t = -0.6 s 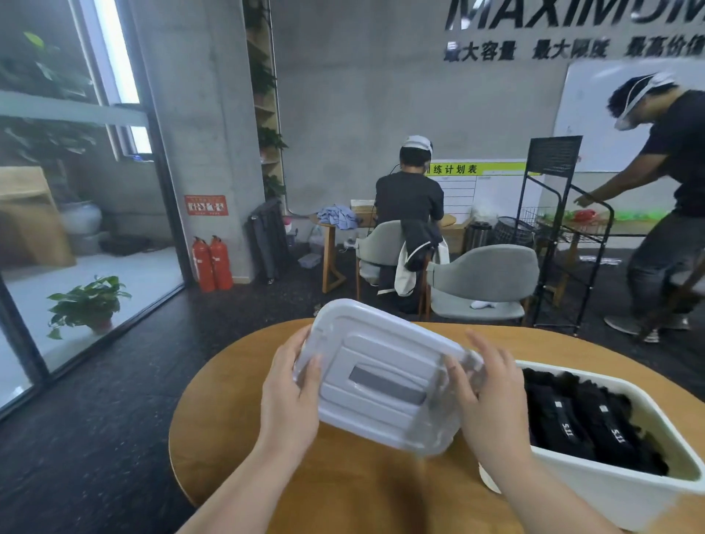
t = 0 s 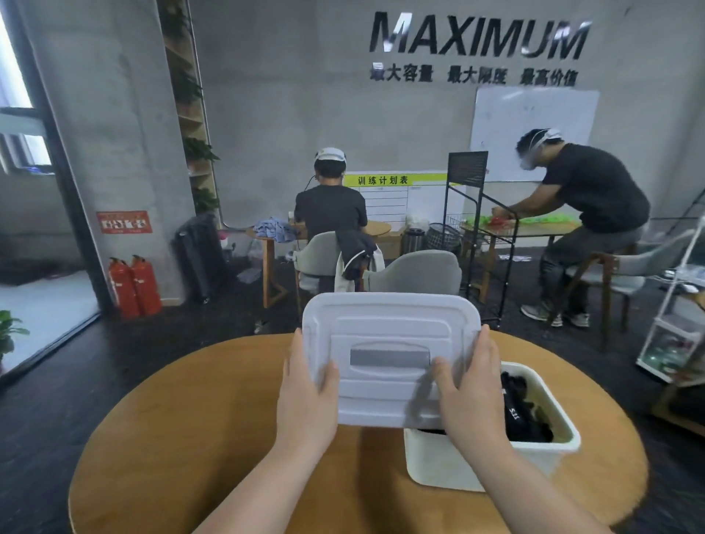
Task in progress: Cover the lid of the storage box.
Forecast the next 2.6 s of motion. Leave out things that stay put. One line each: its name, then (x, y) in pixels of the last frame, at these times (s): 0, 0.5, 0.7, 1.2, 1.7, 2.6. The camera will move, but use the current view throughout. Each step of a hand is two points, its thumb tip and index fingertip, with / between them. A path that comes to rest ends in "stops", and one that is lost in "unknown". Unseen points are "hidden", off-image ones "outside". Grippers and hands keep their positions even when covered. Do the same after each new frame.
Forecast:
white plastic lid with grey handle: (390, 359) (467, 389) (482, 395) (478, 399) (475, 399) (526, 381)
white plastic storage box: (501, 435) (501, 435) (501, 435) (501, 435) (506, 445) (549, 419)
left hand: (332, 355)/(300, 323) (423, 389)/(388, 349) (441, 397)/(406, 356) (443, 398)/(416, 366) (467, 402)/(444, 368) (515, 383)/(486, 354)
right hand: (441, 355)/(488, 323) (518, 383)/(547, 359) (534, 392)/(551, 375) (528, 394)/(534, 378) (494, 393)/(502, 368) (535, 379)/(540, 363)

